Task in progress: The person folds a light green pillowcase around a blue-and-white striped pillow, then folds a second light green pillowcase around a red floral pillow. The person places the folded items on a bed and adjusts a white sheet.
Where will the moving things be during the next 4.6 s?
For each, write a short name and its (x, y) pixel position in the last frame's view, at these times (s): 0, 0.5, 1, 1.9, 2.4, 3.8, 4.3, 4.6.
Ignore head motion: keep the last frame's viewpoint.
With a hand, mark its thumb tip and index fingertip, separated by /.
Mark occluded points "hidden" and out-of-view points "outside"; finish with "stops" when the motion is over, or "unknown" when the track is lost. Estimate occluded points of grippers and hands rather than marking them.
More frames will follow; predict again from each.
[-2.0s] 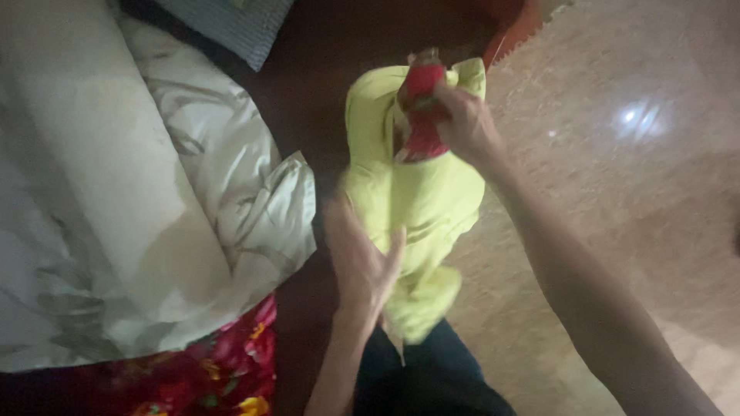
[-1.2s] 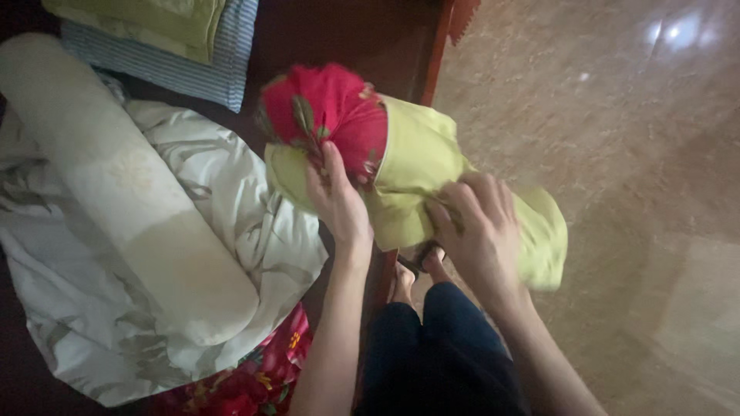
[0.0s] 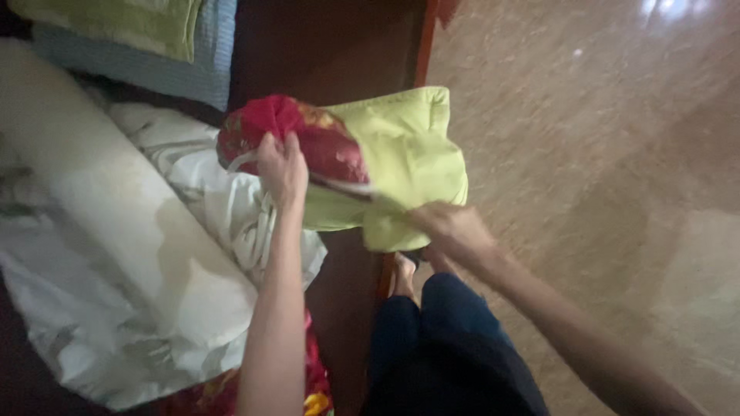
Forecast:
light green embroidered pillowcase: (399, 164) (409, 155) (402, 135) (389, 138) (295, 182) (293, 115) (367, 74) (391, 98)
red floral pillow: (303, 144) (321, 165) (338, 191) (314, 214) (348, 205) (370, 215) (342, 237) (345, 196)
left hand: (300, 129)/(293, 143) (358, 183)/(351, 175) (368, 242)/(360, 216) (350, 268)/(351, 263) (338, 227)/(322, 222) (345, 178)/(305, 169) (277, 189)/(279, 167) (402, 239)/(346, 201)
right hand: (424, 228)/(411, 213) (414, 202)/(417, 188) (440, 159)/(447, 160) (434, 154)/(452, 136) (370, 204)/(359, 179) (368, 262)/(344, 237) (437, 127)/(419, 135) (419, 123)/(411, 134)

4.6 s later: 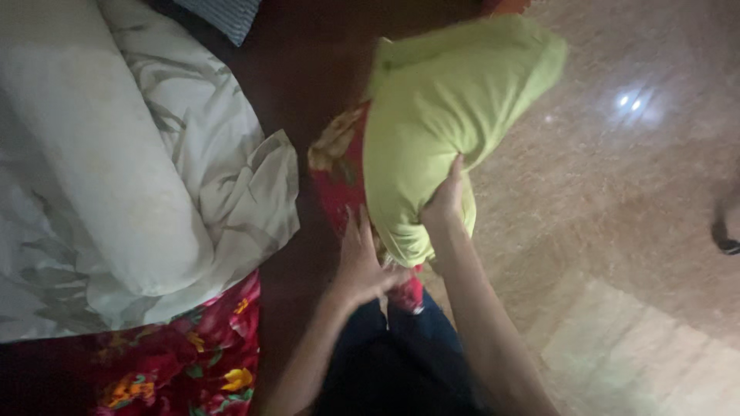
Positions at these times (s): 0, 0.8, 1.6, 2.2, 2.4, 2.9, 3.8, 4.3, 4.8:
light green embroidered pillowcase: (439, 116) (437, 147) (383, 88) (369, 116) (368, 129) (395, 67) (341, 94) (324, 69) (362, 82)
red floral pillow: (353, 191) (364, 269) (350, 246) (358, 279) (370, 281) (434, 240) (344, 251) (361, 240) (361, 255)
left hand: (404, 259)/(360, 199) (429, 276)/(391, 286) (420, 292)/(393, 293) (359, 54)/(352, 59) (315, 39)/(324, 52) (252, 168)/(260, 168) (325, 128)/(278, 97) (302, 86)/(259, 75) (365, 192)/(333, 144)
right hand: (461, 153)/(439, 156) (526, 130)/(520, 135) (413, 193)/(423, 174) (386, 218)/(383, 178) (400, 253)/(404, 215) (495, 183)/(503, 156) (367, 176)/(364, 145) (358, 195)/(360, 168) (323, 169)/(315, 124)

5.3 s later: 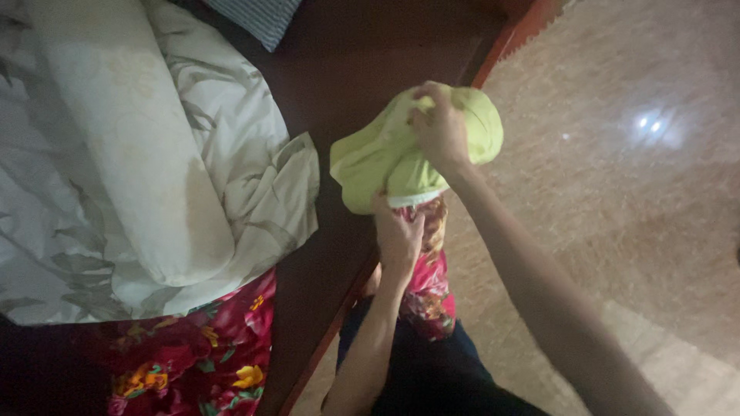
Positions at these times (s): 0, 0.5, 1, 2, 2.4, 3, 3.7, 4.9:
light green embroidered pillowcase: (405, 144) (402, 120) (433, 89) (444, 142) (425, 128) (423, 104) (440, 118) (446, 172)
red floral pillow: (422, 248) (412, 230) (377, 228) (441, 223) (402, 222) (382, 196) (339, 114) outside
left hand: (423, 204)/(375, 181) (377, 226)/(374, 195) (318, 228)/(331, 230) (423, 198)/(399, 178) (405, 227)/(412, 199) (398, 251)/(401, 221) (306, 202)/(288, 182) (384, 135)/(375, 134)
right hand: (419, 109)/(422, 97) (462, 100)/(473, 77) (467, 172)/(459, 162) (461, 171)/(446, 175) (497, 119)/(500, 114) (481, 80)/(469, 82) (472, 107)/(470, 103) outside

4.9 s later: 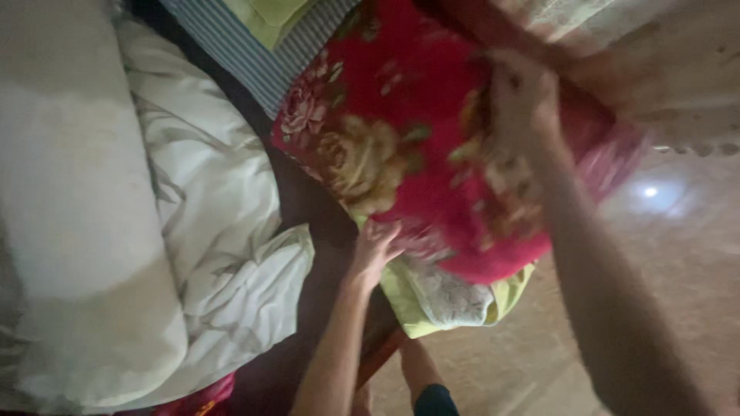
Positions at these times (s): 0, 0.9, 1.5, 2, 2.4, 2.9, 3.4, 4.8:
light green embroidered pillowcase: (453, 295) (418, 320) (421, 216) (436, 175) (458, 143) (450, 141) (446, 149) (425, 145)
red floral pillow: (434, 139) (307, 102) stops
left hand: (387, 234)/(378, 221) (400, 331)/(400, 320) (373, 223)/(361, 186) (428, 196)/(418, 189) (454, 220)/(432, 178) (453, 284)/(466, 248) (385, 178)/(346, 147) (333, 236)/(313, 230)
right hand: (502, 76)/(492, 57) (497, 362)/(519, 333) (536, 328)/(562, 287) (436, 200)/(475, 152) (493, 132)/(489, 125) (583, 74)/(563, 67) (535, 235)/(536, 225) (427, 53)/(437, 17)

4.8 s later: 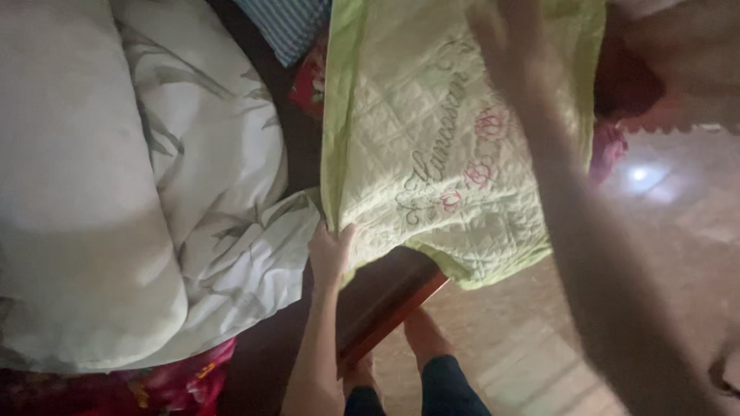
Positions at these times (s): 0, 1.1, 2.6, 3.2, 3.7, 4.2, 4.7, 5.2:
light green embroidered pillowcase: (457, 133) (460, 146) (468, 146) (492, 98) (487, 77) (486, 121) (515, 229) (448, 136)
left hand: (351, 224)/(329, 216) (298, 167)/(308, 166) (347, 210)/(351, 208) (366, 80)/(353, 80) (359, 123)/(333, 122) (366, 147)/(361, 135) (366, 125)/(364, 102) (358, 211)/(341, 195)
right hand: (478, 30)/outside (604, 211)/(615, 192) (560, 258)/(567, 251) (651, 113)/(653, 108) (551, 184)/(595, 131) (635, 196)/(642, 180) outside (539, 246)/(551, 242)

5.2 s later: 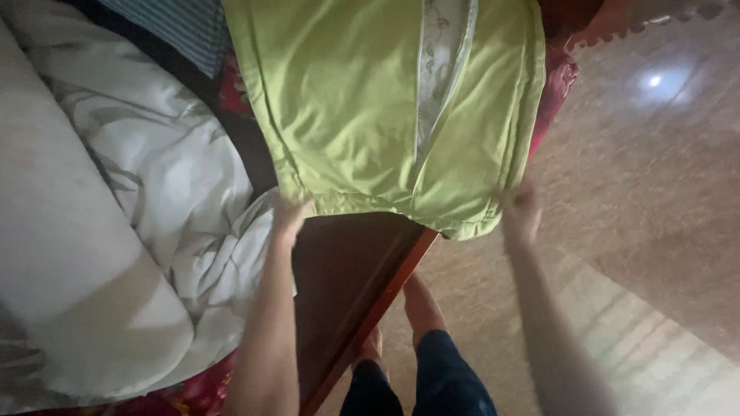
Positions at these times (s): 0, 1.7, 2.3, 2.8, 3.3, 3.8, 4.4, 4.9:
light green embroidered pillowcase: (387, 104) (426, 9) (407, 104) (413, 77) (420, 94) (430, 152) (415, 104) (390, 99)
left hand: (316, 197)/(299, 184) outside (320, 206)/(313, 198) (286, 111)/(242, 120) (299, 154)/(310, 160) (250, 166)/(216, 166) (278, 88)/(272, 77) (300, 55)/(292, 45)
right hand: (498, 195)/(511, 189) (625, 78)/(625, 46) (536, 203)/(522, 190) (552, 85)/(569, 44) (550, 161)/(546, 155) (619, 175)/(627, 158) (551, 155)/(570, 141) (488, 208)/(501, 193)

